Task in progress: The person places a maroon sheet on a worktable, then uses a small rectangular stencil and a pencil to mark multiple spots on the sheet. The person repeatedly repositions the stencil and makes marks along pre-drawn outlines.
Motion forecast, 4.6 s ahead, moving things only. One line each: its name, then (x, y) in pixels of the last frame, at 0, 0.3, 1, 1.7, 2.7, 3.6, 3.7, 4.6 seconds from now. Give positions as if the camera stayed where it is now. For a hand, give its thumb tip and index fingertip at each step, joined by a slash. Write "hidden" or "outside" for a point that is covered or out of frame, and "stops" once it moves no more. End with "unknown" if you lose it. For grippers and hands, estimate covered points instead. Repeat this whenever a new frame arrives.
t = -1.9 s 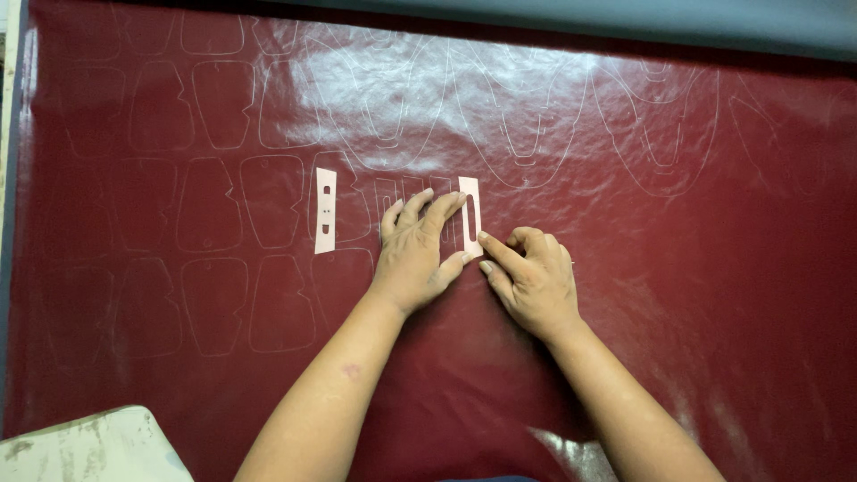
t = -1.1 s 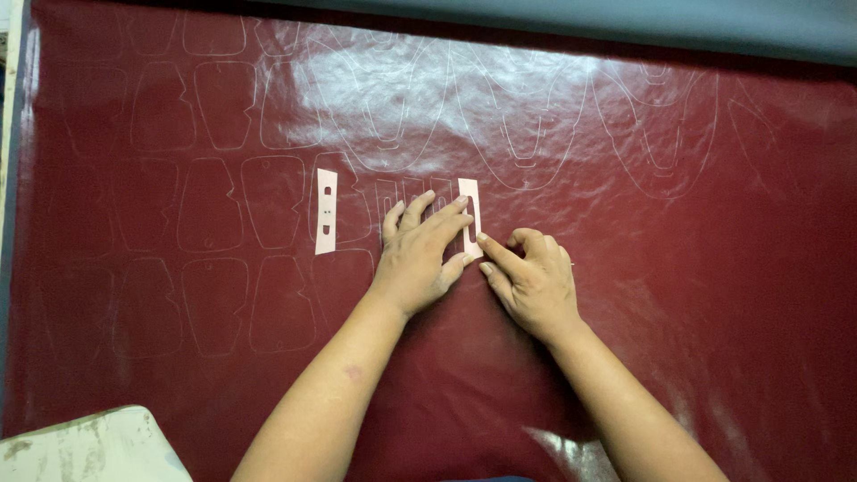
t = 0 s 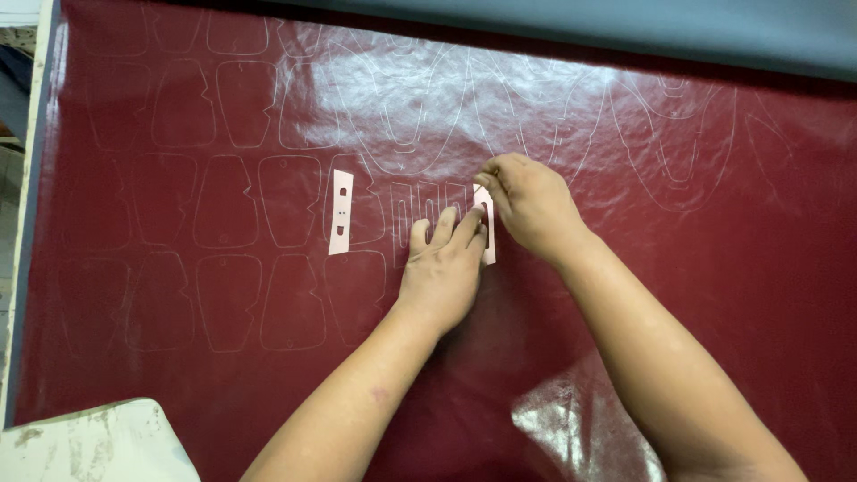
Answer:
thin marking pencil: (482, 178) (486, 174) (505, 229) (500, 260) (492, 243) (507, 236) (503, 242) (502, 207)
left hand: (477, 257)/(481, 232) (476, 253)/(480, 232) (478, 256)/(486, 230) (468, 256)/(479, 243) (484, 267)/(478, 242) (484, 263)/(476, 204) stops
right hand: (477, 175)/(483, 172) (476, 168)/(482, 163) (504, 223)/(510, 219) (497, 268)/(501, 260) (491, 251)/(495, 242) (502, 238)/(504, 232) (501, 243)/(505, 239) (505, 203)/(505, 203)

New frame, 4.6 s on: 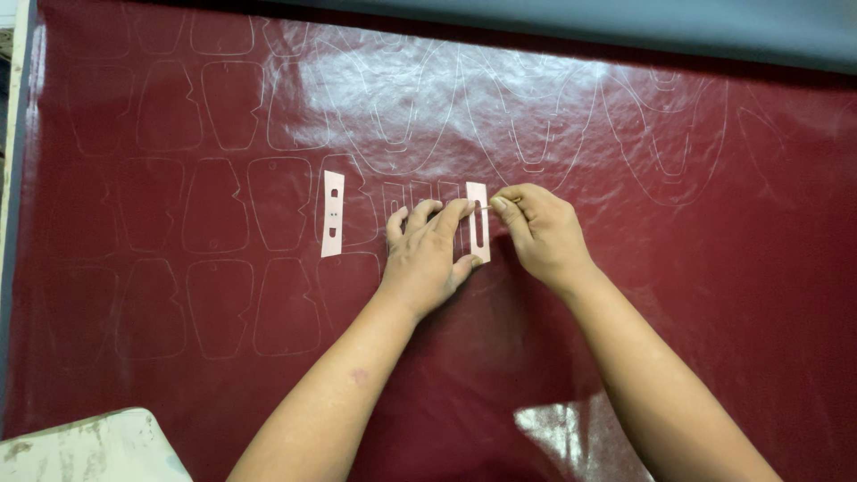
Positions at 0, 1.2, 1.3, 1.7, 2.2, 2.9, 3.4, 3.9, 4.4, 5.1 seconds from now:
pink stencil with one long slot: (478, 224) (505, 236) (506, 235) (473, 293) (413, 354) (409, 321) (412, 320) (425, 334) (440, 397) (433, 417)
left hand: (480, 262)/(465, 202) (428, 271)/(422, 232) (401, 314)/(394, 276) (363, 381)/(344, 335) (368, 380)/(352, 333) (368, 352)/(365, 329) (404, 351)/(409, 314) (335, 377)/(327, 335) (241, 464)/(160, 449) outside/(203, 450)
right hand: (498, 201)/(499, 201) (508, 274)/(517, 240) (507, 273)/(516, 241) (474, 332)/(479, 301) (421, 390)/(423, 359) (414, 360)/(419, 326) (416, 363)/(419, 326) (423, 378)/(431, 341) (437, 441)/(446, 404) (431, 463)/(438, 424)

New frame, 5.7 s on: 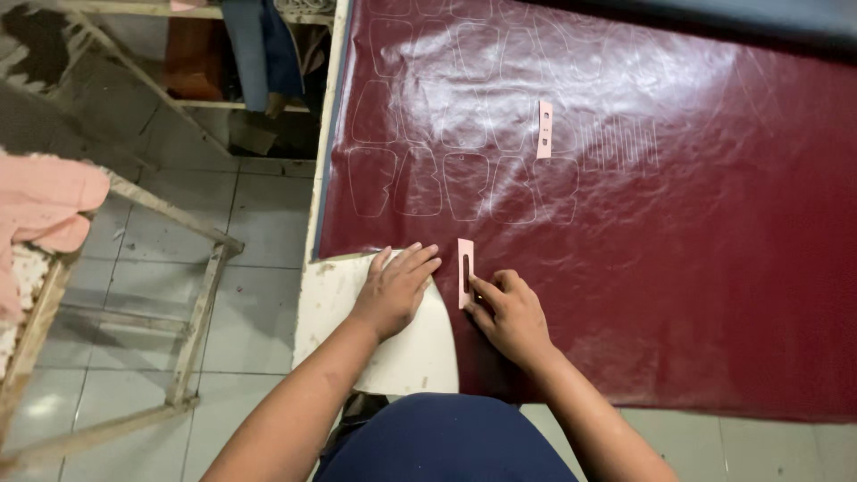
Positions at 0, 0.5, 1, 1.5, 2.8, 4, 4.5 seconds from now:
left hand: (436, 275)/(448, 247) (452, 285)/(458, 242) (453, 291)/(458, 247) (458, 294)/(461, 247) (461, 294)/(462, 249) (437, 266)/(441, 239) (424, 259)/(427, 239)

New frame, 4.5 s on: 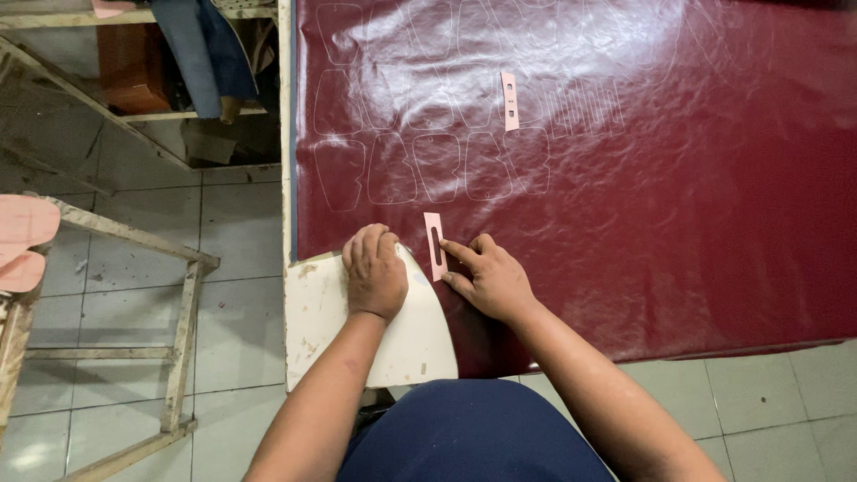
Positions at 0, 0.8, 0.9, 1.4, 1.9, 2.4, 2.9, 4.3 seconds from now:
pink stencil with one long slot: (437, 246) (436, 247) (436, 247) (563, 271) (597, 277) (591, 234) (559, 184) (556, 185)
left hand: (401, 242)/(402, 223) (430, 254)/(437, 227) (428, 252)/(429, 221) (426, 253)/(412, 220) (425, 254)/(412, 222) (422, 255)/(407, 224) (458, 236)/(450, 220) (553, 209)/(546, 176)
right hand: (444, 278)/(443, 241) (444, 278)/(441, 242) (443, 278)/(441, 245) (557, 301)/(566, 269) (595, 307)/(603, 279) (585, 257)/(594, 231) (565, 210)/(564, 182) (562, 211)/(565, 179)

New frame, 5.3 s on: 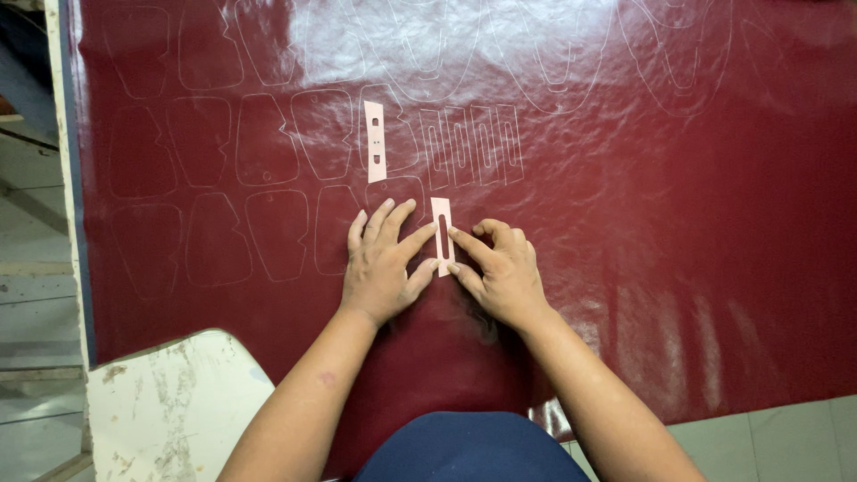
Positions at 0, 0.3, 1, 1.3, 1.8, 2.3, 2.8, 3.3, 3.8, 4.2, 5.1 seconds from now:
thin marking pencil: hidden hidden (460, 206) (442, 211) (439, 192) (455, 190) (466, 245) (473, 270) (456, 273) (454, 250) (460, 250)
left hand: (436, 264)/(433, 226) (439, 271)/(438, 232) (449, 269)/(441, 229) (453, 275)/(439, 232) (451, 269)/(448, 255) (441, 259)/(445, 244) (443, 263)/(451, 240) (443, 264)/(439, 255) (423, 264)/(441, 250) (444, 270)/(440, 224) (444, 270)/(440, 220)
right hand: (452, 268)/(453, 231) (452, 270)/(454, 231) (459, 203)/(459, 196) (436, 219)/(444, 216) (434, 195)/(441, 190) (452, 193)/(457, 187) (466, 248)/(470, 241) (471, 275)/(475, 266) (456, 279)/(455, 270) (454, 256)/(455, 248) (459, 254)/(461, 248)

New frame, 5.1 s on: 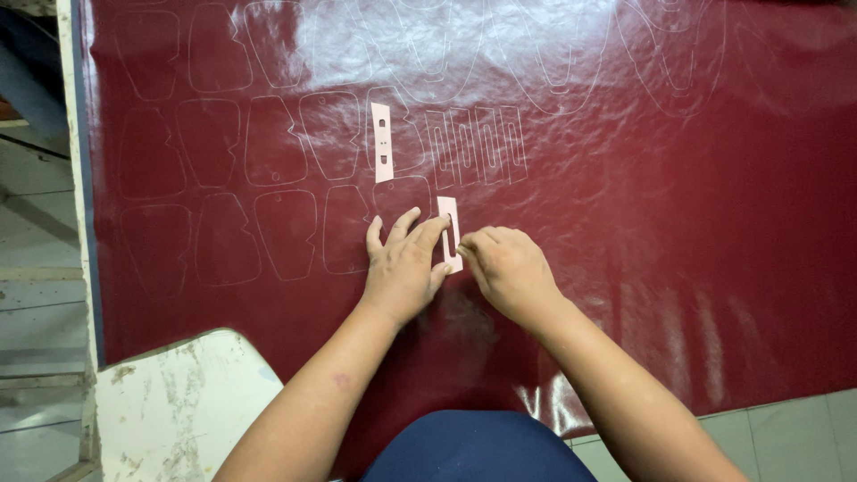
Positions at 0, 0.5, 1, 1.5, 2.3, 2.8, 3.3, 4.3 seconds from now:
pink stencil with one long slot: (450, 234) (451, 234) (450, 235) (452, 234) (473, 233) stops
thin marking pencil: (465, 248) (463, 224) (457, 213) (495, 233) hidden hidden hidden (491, 206)
left hand: (448, 269)/(444, 219) (447, 271)/(448, 242) (448, 270)/(438, 250) (450, 270)/(448, 231) (472, 270)/(468, 225) (469, 277)/(469, 227) (472, 270)/(471, 239) (465, 271)/(469, 255)
right hand: (464, 253)/(466, 246) (459, 229)/(465, 222) (454, 219)/(457, 211) (497, 247)/(493, 234) (487, 273)/(486, 242) (487, 273)/(486, 243) (487, 274)/(485, 242) (488, 211)/(490, 203)

